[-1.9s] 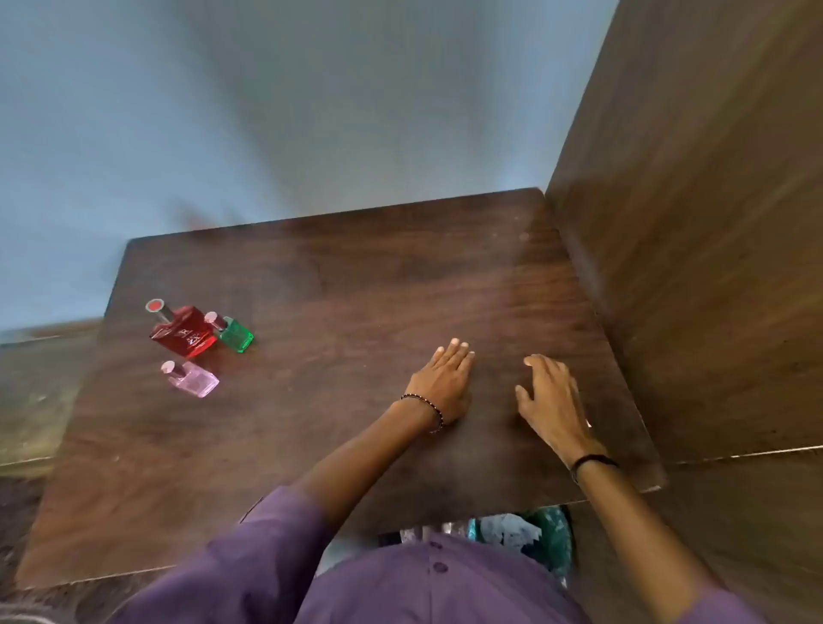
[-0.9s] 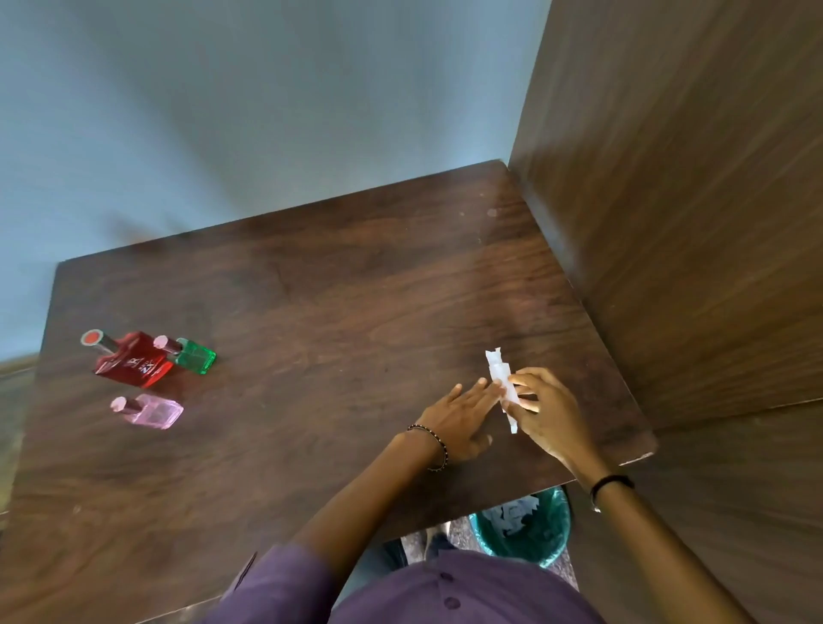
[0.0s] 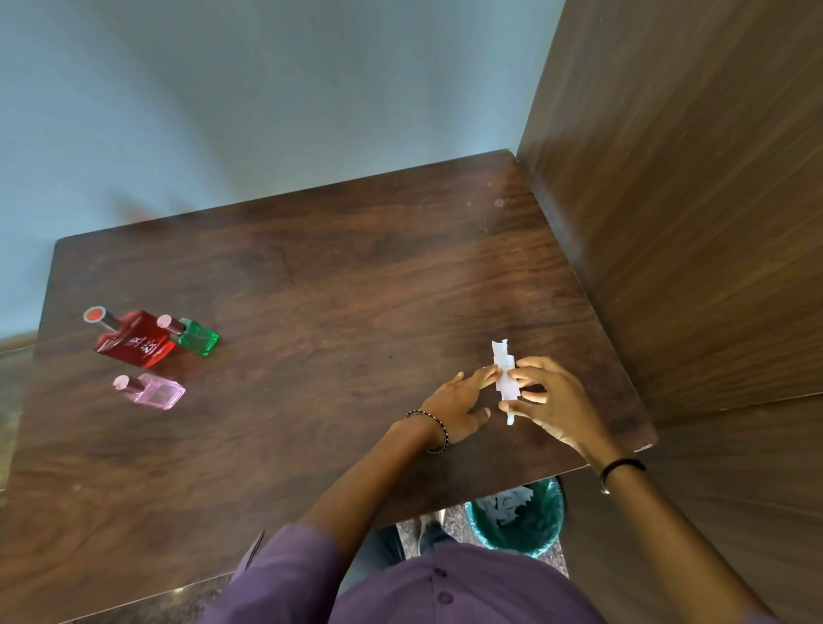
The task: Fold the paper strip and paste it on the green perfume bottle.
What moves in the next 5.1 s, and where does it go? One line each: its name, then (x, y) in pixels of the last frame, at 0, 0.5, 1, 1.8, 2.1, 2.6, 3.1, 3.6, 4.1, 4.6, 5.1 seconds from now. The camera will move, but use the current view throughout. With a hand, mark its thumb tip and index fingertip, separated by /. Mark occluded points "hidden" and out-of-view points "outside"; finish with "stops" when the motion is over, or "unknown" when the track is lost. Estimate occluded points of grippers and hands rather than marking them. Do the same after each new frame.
green perfume bottle: (197, 337) (197, 337) (197, 337) (197, 337) (197, 337) (197, 337) (197, 337) (197, 337) (197, 337) (197, 337) (248, 343)
pink metallic cap of the green bottle: (170, 323) (170, 323) (170, 323) (170, 323) (170, 323) (170, 323) (170, 323) (170, 323) (170, 323) (170, 323) (227, 315)
white paper strip: hidden hidden hidden hidden hidden (514, 373) (536, 371) (437, 370) (290, 366) (257, 372) (262, 379)
left hand: (487, 404)/(494, 361) (481, 403)/(486, 355) (486, 399)/(497, 388) (476, 402)/(497, 386) (475, 404)/(498, 385) (478, 404)/(498, 383) (478, 405)/(497, 378) (429, 350)/(440, 375) (285, 365)/(295, 366) (249, 366)/(259, 369) (254, 372)/(259, 374)
right hand: (504, 408)/(511, 377) (518, 373)/(513, 374) (508, 375)/(512, 379) (499, 398)/(505, 380) (511, 383)/(506, 380) (510, 381)/(523, 389) (530, 373)/(543, 387) (441, 380)/(442, 377) (326, 366)/(318, 366) (175, 361)/(192, 323) (220, 350)/(239, 336)

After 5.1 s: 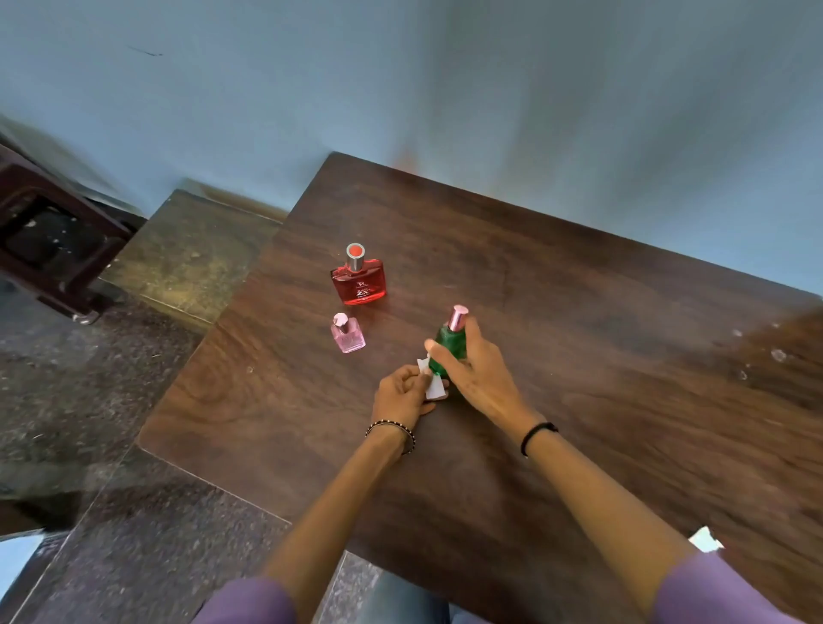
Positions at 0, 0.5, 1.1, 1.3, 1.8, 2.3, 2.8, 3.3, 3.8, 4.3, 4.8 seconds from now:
green perfume bottle: (449, 347) (505, 444) (544, 473) (553, 471) (579, 488) (608, 479) (591, 443) (594, 434) (634, 443) (634, 443) (621, 454)
pink metallic cap of the green bottle: (458, 318) (500, 407) (543, 441) (553, 444) (548, 410) (557, 409) (584, 401) (591, 397) (586, 398) (595, 405) (612, 418)
white paper strip: (433, 382) (476, 424) (514, 454) (525, 453) (538, 417) (548, 417) (568, 419) (579, 417) (582, 408) (595, 414) (604, 431)
left hand: (430, 371)/(434, 376) (474, 411)/(484, 415) (539, 422)/(536, 436) (557, 424)/(549, 437) (545, 386)/(542, 402) (552, 386)/(553, 402) (574, 382)/(582, 398) (581, 378)/(585, 393) (575, 379)/(584, 390) (585, 386)/(587, 394) (604, 395)/(613, 412)
right hand: (428, 342)/(445, 336) (482, 436)/(485, 428) (516, 462)/(518, 459) (521, 460)/(531, 455) (547, 470)/(548, 448) (585, 453)/(582, 418) (577, 449)/(585, 405) (583, 436)/(595, 389) (620, 436)/(628, 401) (601, 435)/(629, 403) (605, 441)/(612, 405)

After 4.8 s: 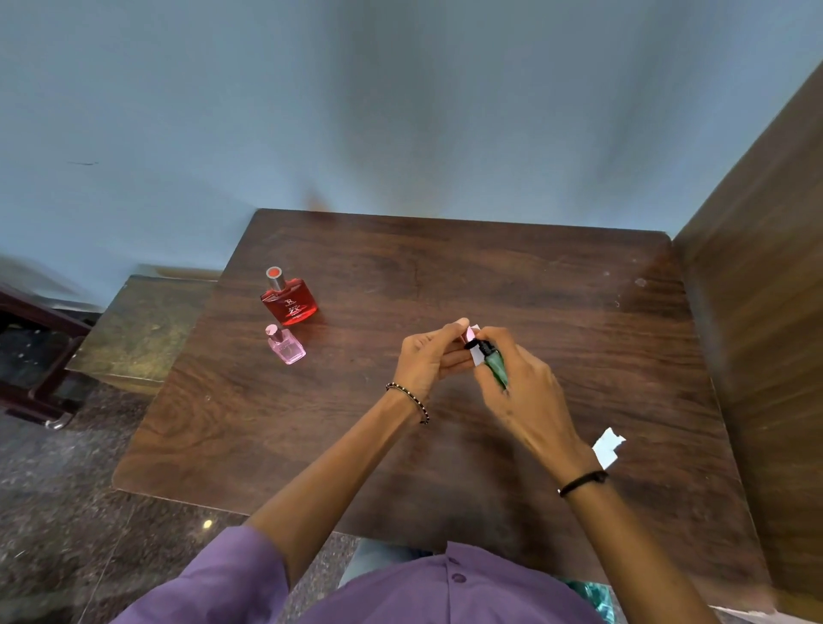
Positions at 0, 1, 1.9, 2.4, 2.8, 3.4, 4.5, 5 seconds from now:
green perfume bottle: (496, 368) (506, 369) (540, 374) (508, 378) (504, 372) (481, 346) (452, 242) (445, 240)
pink metallic cap of the green bottle: (469, 336) (479, 335) (472, 348) (472, 337) (477, 339) (468, 312) (459, 215) (450, 216)
white paper strip: (477, 352) (488, 351) (489, 353) (486, 339) (484, 332) (476, 312) (447, 279) (445, 272)
left hand: (468, 325)/(480, 336) (475, 324)/(487, 333) (470, 333)/(484, 338) (465, 326)/(481, 337) (468, 330)/(479, 340) (464, 306)/(471, 318) (439, 271)/(427, 263) (432, 260)/(424, 256)
right hand: (479, 359)/(477, 332) (492, 363)/(493, 332) (513, 372)/(536, 359) (499, 379)/(493, 378) (490, 367)/(497, 351) (472, 337)/(478, 333) (452, 247)/(457, 231) (445, 244)/(449, 230)

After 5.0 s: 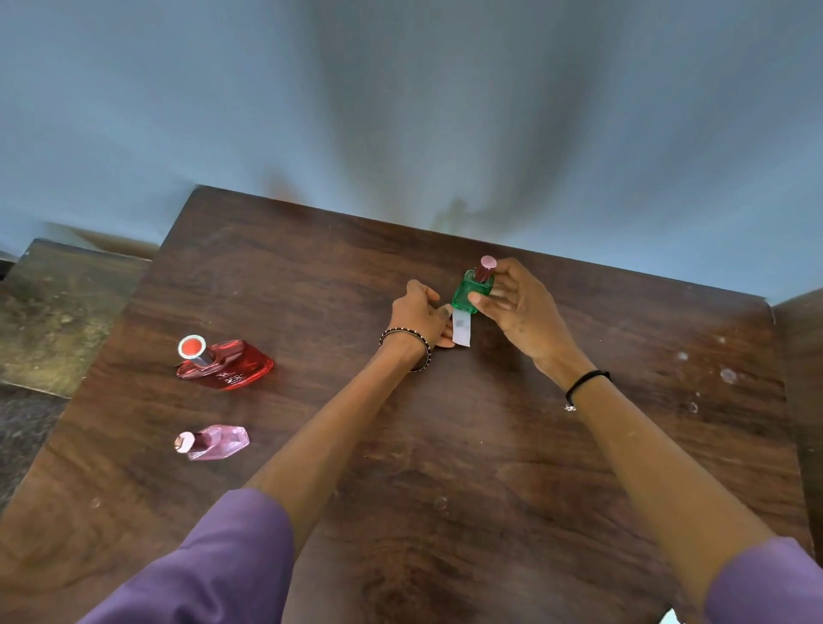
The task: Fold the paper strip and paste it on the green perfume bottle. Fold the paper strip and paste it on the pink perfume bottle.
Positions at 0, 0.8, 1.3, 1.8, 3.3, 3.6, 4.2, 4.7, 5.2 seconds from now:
pink metallic cap of the green bottle: (486, 268) (473, 279) stops
stack of white paper strips: (670, 618) (670, 618) (670, 618) (670, 618) outside outside outside outside outside
left hand: (445, 308)/(434, 299) (453, 335)/(429, 313) (465, 413)/(450, 393) (532, 622)/(549, 577) outside outside outside outside outside
right hand: (470, 298)/(477, 274) (474, 321)/(471, 286) (506, 407)/(509, 374) outside/(604, 584) outside outside outside outside outside

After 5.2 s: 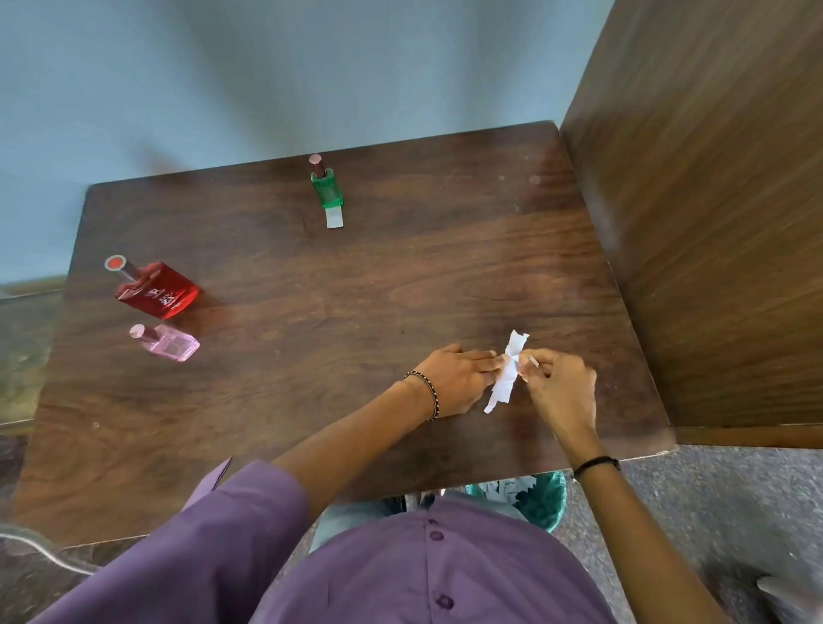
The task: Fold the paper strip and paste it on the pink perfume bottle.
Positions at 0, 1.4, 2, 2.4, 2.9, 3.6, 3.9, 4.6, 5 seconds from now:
pink perfume bottle: (174, 344) (174, 344) (174, 344) (174, 344) (174, 342) (322, 326) (370, 340) (396, 346) (415, 353)
pink metallic cap of the pink bottle: (143, 333) (143, 333) (143, 333) (143, 333) (143, 332) (282, 294) (332, 314) (343, 304) (355, 298)
white paper strip: hidden (528, 357) (391, 333) (284, 332) (260, 354) (297, 345) (332, 333) (339, 330) (361, 322)
stack of white paper strips: (507, 372) (513, 356) stops
left hand: (475, 387)/(496, 372) (480, 375)/(499, 358) (380, 319)/(386, 328) (275, 321)/(283, 325) (242, 350)/(238, 341) (285, 336)/(287, 323) (334, 293)/(346, 310) (347, 285)/(354, 302) (354, 280)/(364, 297)
right hand: (526, 361)/(516, 360) (521, 358)/(516, 355) (394, 342)/(385, 333) (298, 330)/(284, 328) (165, 364)/(157, 333) (293, 333)/(300, 331) (336, 340)/(344, 346) (362, 342)/(356, 342) (385, 335)/(368, 302)

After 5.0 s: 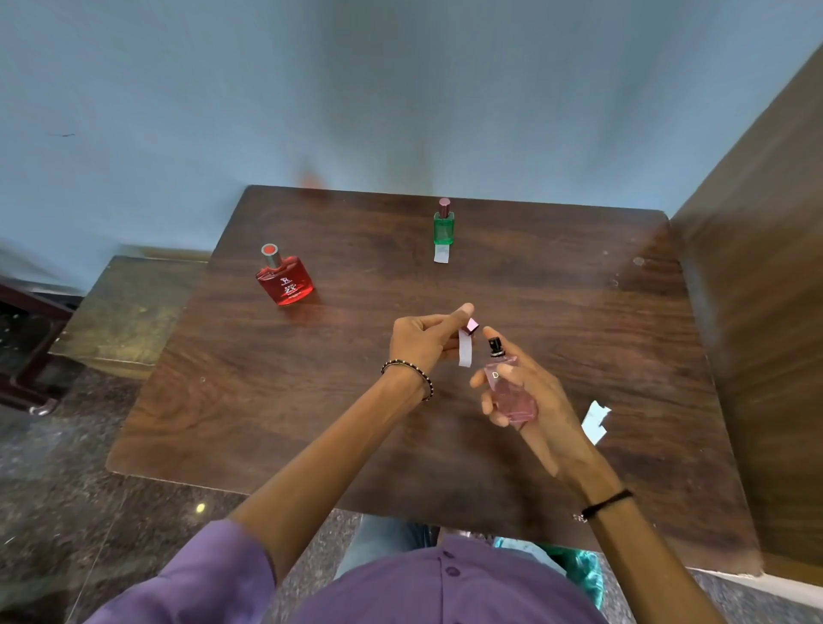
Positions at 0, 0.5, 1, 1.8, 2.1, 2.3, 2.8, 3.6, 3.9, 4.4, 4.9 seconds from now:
pink perfume bottle: (511, 390) (506, 370) (506, 374) (523, 373) (526, 372) (529, 371) (523, 319) (501, 233) (496, 231) stops
pink metallic cap of the pink bottle: (471, 325) (485, 322) (495, 325) (499, 337) (506, 341) (512, 341) (518, 284) (513, 212) (505, 213) (500, 218) (498, 220)
white paper strip: (465, 349) (485, 347) (494, 351) (490, 359) (496, 364) (497, 362) (494, 322) (495, 266) stops
left hand: (471, 309)/(473, 327) (487, 307)/(487, 327) (496, 310)/(498, 328) (495, 323)/(499, 340) (505, 329)/(508, 348) (509, 329)/(510, 346) (488, 314)/(499, 309) (489, 261)/(479, 256) (490, 256)/(476, 248) (482, 250)/(474, 246) (491, 274)/(473, 265)
right hand: (492, 365)/(480, 332) (493, 368)/(489, 326) (494, 365)/(499, 330) (512, 360)/(510, 372) (520, 357)/(510, 371) (529, 356)/(519, 373) (520, 302)/(518, 305) (502, 230)/(509, 221) (496, 229)/(502, 219) (492, 233)/(496, 221) (508, 258)/(516, 239)

